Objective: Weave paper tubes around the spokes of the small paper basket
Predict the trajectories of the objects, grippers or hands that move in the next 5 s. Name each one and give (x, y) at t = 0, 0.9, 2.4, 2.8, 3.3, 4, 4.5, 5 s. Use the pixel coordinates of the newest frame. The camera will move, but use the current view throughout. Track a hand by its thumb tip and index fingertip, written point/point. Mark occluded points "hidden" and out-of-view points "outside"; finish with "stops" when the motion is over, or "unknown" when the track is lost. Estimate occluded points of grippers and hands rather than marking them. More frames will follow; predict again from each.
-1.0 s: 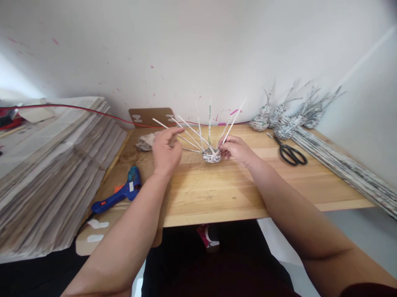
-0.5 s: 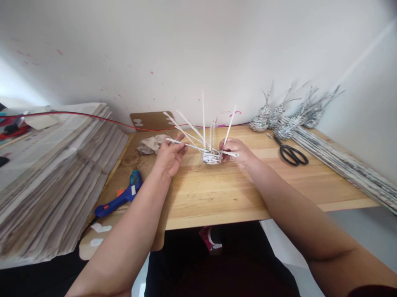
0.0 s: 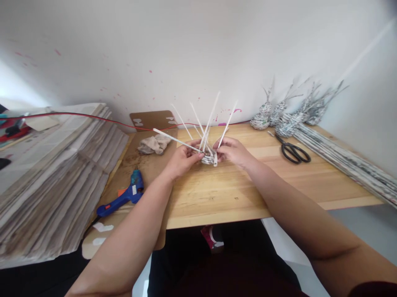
left hand: (206, 156)/(203, 141) (209, 164)/(207, 163) (206, 148)/(199, 154) (201, 150)/(206, 144) (201, 147)/(199, 145) (202, 156)/(203, 155) (202, 158)/(203, 157) (203, 159)/(200, 160)
right hand: (216, 151)/(215, 147) (220, 159)/(212, 155) (208, 156)/(215, 166) (206, 156)/(214, 166) (205, 160)/(210, 163) (208, 154)/(211, 163) (214, 157)/(205, 155) unknown

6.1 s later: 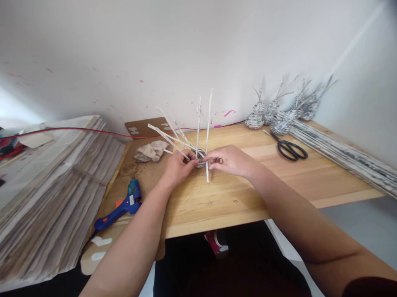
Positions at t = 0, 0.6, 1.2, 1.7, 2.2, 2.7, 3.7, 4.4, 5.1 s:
left hand: (198, 160)/(195, 162) (199, 160)/(195, 163) (204, 163)/(203, 165) (208, 164)/(207, 167) (202, 161)/(202, 164) (200, 162)/(199, 164) (199, 162)/(196, 163) (200, 163)/(197, 160) (199, 160)/(200, 159)
right hand: (210, 168)/(204, 164) (209, 167)/(204, 164) (209, 158)/(203, 157) (209, 155)/(212, 155) (208, 157)/(208, 155) (208, 149)/(213, 153) (205, 160)/(202, 158) (204, 159)/(203, 161) (205, 161)/(203, 164)

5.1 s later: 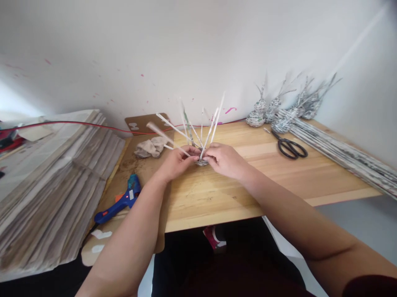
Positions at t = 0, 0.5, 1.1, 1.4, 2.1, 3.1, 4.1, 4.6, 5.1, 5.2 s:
left hand: (199, 157)/(200, 155) (198, 158)/(201, 160) (200, 161)/(201, 159) (198, 159)/(202, 161) (198, 160)/(202, 162) (201, 159)/(198, 162) (203, 163)/(204, 163) (200, 162)/(198, 162) (202, 164)/(202, 164) (203, 164)/(204, 164)
right hand: (205, 157)/(203, 160) (211, 156)/(209, 147) (208, 152)/(209, 154) (208, 153)/(207, 153) (206, 159)/(209, 159) (206, 158)/(208, 159) (202, 157)/(204, 158) (210, 142)/(210, 146) (207, 155)/(201, 155) (207, 157)/(203, 156)

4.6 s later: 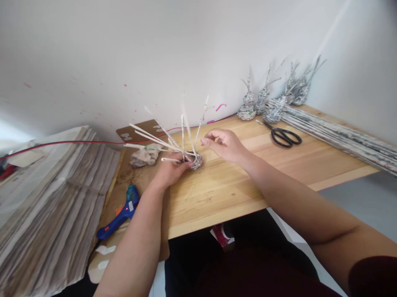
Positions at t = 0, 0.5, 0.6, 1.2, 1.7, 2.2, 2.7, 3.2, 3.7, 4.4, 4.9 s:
left hand: (195, 164)/(193, 165) (196, 166)/(197, 165) (197, 166)/(199, 165) (197, 164)/(197, 166) (198, 165)/(198, 168) (196, 166)/(197, 168) (196, 166)/(197, 168) (192, 168)/(194, 161) (189, 166)/(192, 161) (188, 156)/(187, 154) (194, 160)/(194, 157)
right hand: (200, 143)/(202, 147) (201, 156)/(195, 156) (201, 158)/(197, 157) (201, 154)/(199, 156) (202, 153)/(200, 156) (203, 149)/(202, 152) (199, 163)/(203, 163) (196, 165)/(201, 166) (198, 162)/(201, 162) stops

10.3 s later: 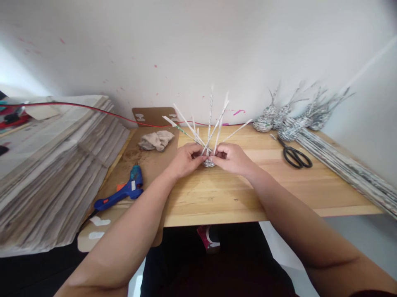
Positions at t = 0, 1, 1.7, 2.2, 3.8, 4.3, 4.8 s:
blue hot glue gun: (128, 188) (128, 188) (128, 188) (128, 188) (122, 187) (159, 230) (127, 232)
left hand: (207, 157)/(207, 158) (206, 158)/(206, 160) (207, 157)/(205, 160) (189, 149)/(190, 150) (122, 206)/(111, 181) (160, 251)/(158, 225) (132, 253)/(136, 241)

